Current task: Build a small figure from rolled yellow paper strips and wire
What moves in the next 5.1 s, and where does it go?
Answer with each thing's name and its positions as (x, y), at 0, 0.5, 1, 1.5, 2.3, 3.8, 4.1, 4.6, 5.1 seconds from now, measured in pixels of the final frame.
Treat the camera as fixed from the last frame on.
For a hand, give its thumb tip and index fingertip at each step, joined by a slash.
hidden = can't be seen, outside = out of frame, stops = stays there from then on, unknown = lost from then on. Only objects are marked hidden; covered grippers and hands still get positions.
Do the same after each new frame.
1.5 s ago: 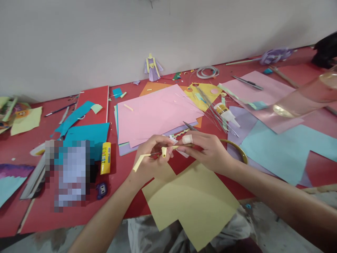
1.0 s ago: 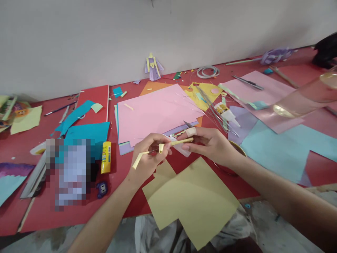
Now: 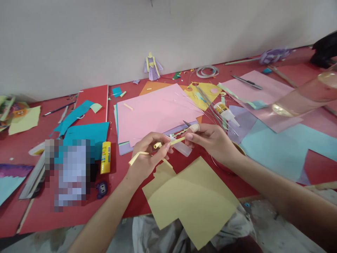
wire figure with yellow paper limbs: (154, 150) (155, 150) (158, 152) (160, 154) (156, 150) stops
left hand: (170, 144)/(168, 143) (171, 143)/(170, 142) (174, 147)/(173, 145) (176, 148)/(175, 146) (172, 145)/(170, 143) stops
right hand: (184, 135)/(185, 141) (181, 140)/(182, 138) (179, 141)/(180, 145) (179, 142)/(180, 147) (179, 150)/(174, 143) (178, 147)/(173, 138) (178, 146)/(173, 139) (179, 147)/(176, 142) (179, 144)/(175, 142)

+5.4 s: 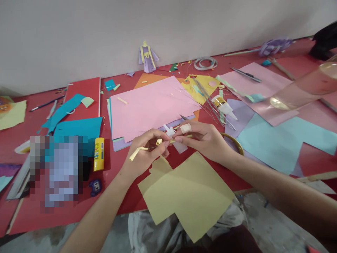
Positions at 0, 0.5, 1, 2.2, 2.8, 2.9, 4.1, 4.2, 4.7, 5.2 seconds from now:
wire figure with yellow paper limbs: (154, 146) (155, 148) (157, 149) (156, 148) (155, 148) (154, 147) (148, 142) (148, 141) (135, 139) (136, 141)
rolled yellow paper tube: (179, 138) (180, 142) (180, 143) (181, 141) (179, 139) (179, 139) (171, 137) (171, 136) (184, 124) (186, 129)
left hand: (169, 143)/(168, 141) (170, 144)/(170, 143) (170, 146)/(170, 144) (169, 144)/(169, 142) (171, 144)/(169, 140) (171, 143)/(168, 139) (159, 131)/(167, 134) (159, 131)/(167, 133) (143, 125)/(151, 129) (144, 130)/(153, 133)
right hand: (175, 139)/(172, 138) (174, 142)/(173, 140) (174, 143)/(174, 141) (174, 144)/(171, 137) (175, 140)/(176, 142) (175, 139)/(179, 144) (177, 133)/(183, 143) (178, 132)/(185, 143) (189, 114)/(194, 132) (190, 117)/(192, 133)

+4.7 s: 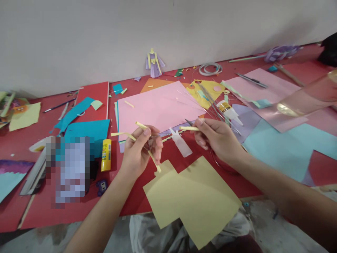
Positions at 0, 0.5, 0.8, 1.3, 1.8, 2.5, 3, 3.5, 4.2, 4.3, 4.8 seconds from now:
wire figure with yellow paper limbs: (143, 141) (144, 144) (147, 146) (146, 147) (148, 148) (152, 146) (156, 149) (153, 149) (152, 145) (154, 145) (157, 148)
rolled yellow paper tube: (190, 129) (192, 133) (188, 136) (210, 137) (189, 139) (186, 137) (186, 139) (185, 140) (189, 136) (188, 138) (188, 145)
left hand: (151, 129)/(158, 133) (152, 133)/(160, 136) (154, 136)/(162, 140) (154, 139)/(161, 142) (156, 139)/(164, 144) (163, 139)/(169, 140) (164, 145)/(171, 143) (162, 146)/(170, 141) (161, 139)/(169, 136) (163, 139)/(170, 137) (174, 148)/(176, 145)
right hand: (195, 118)/(200, 136) (196, 122)/(197, 138) (193, 126)/(195, 139) (201, 125)/(203, 139) (195, 128)/(194, 139) (193, 130)/(199, 143) (189, 130)/(206, 149) (190, 131)/(195, 140) (192, 135)/(191, 130) (192, 135)/(189, 131) (194, 133)/(185, 133)

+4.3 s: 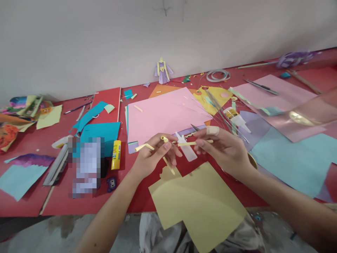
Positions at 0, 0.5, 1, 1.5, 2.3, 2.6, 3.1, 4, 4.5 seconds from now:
wire figure with yellow paper limbs: (161, 148) (163, 151) (156, 149) (153, 151) (172, 190) (172, 191) (158, 193) (176, 192) (168, 195)
rolled yellow paper tube: (193, 143) (193, 150) (186, 143) (189, 140) (216, 179) (216, 183) (194, 170) (195, 181) (189, 189)
large scissors with red and yellow handles: (223, 160) (223, 160) (221, 148) (264, 146) (281, 185) (273, 191) (254, 200) (232, 211) (216, 154)
left hand: (169, 143)/(176, 141) (180, 152)/(181, 149) (169, 144)/(172, 143) (170, 144)/(174, 144) (191, 183)/(194, 179) (189, 186)/(193, 183) (169, 179)/(174, 176) (189, 180)/(193, 186) (176, 185)/(181, 188)
right hand: (197, 140)/(194, 136) (199, 138)/(190, 138) (237, 162)/(228, 151) (236, 157)/(235, 146) (209, 182)/(228, 162) (204, 185)/(221, 168) unknown

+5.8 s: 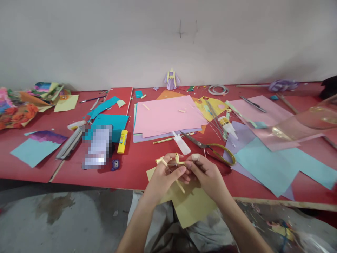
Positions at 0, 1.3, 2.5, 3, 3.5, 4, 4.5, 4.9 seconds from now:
wire figure with yellow paper limbs: (173, 167) (175, 154) (172, 168) stops
rolled yellow paper tube: (183, 163) (189, 150) (179, 156) (176, 151) (180, 155) (185, 159) (187, 163) (184, 159)
short yellow paper tube offcut: (181, 111) (181, 111) (182, 112) (184, 131) (182, 142) (182, 160) (180, 164) hidden
notched yellow paper sheet: (187, 195) (175, 163) (173, 159) stops
left hand: (186, 165)/(182, 158) (163, 164)/(171, 155) (182, 115)/(183, 116) (185, 133)/(186, 131) (182, 143)/(183, 142) (182, 165)/(184, 163) (178, 168)/(184, 164) (169, 163)/(176, 156)
right hand: (187, 161)/(188, 168) (193, 148)/(194, 157) (179, 156)/(181, 158) (181, 154)/(175, 154) (181, 154)/(181, 156) (184, 160)/(187, 170) (191, 161)/(193, 167) (184, 164)/(180, 157)

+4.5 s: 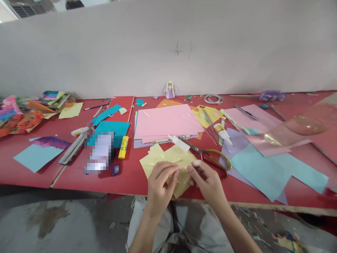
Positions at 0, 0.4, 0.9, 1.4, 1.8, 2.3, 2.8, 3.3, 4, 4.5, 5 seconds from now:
rolled yellow paper tube: (184, 168) (182, 164) (187, 161) (186, 162) (181, 163) (177, 164) (180, 162) (180, 162) (180, 163) stops
left hand: (176, 172)/(181, 168) (168, 168)/(174, 161) (164, 166)/(171, 160) (179, 164)/(181, 160) (176, 163)/(178, 160) (174, 163)/(176, 160) (178, 165)/(179, 163) (177, 166)/(179, 167) (177, 167)/(180, 166) (175, 167)/(177, 169) (174, 165)/(176, 167)
right hand: (189, 166)/(191, 171) (182, 169)/(178, 162) (189, 164)/(187, 167) (187, 165)/(184, 166) (182, 167)/(180, 168) (179, 169)/(178, 172) (181, 167)/(181, 175) (181, 169)/(182, 174) (181, 169)/(181, 176) (180, 171)/(181, 179) (180, 170)/(183, 179)

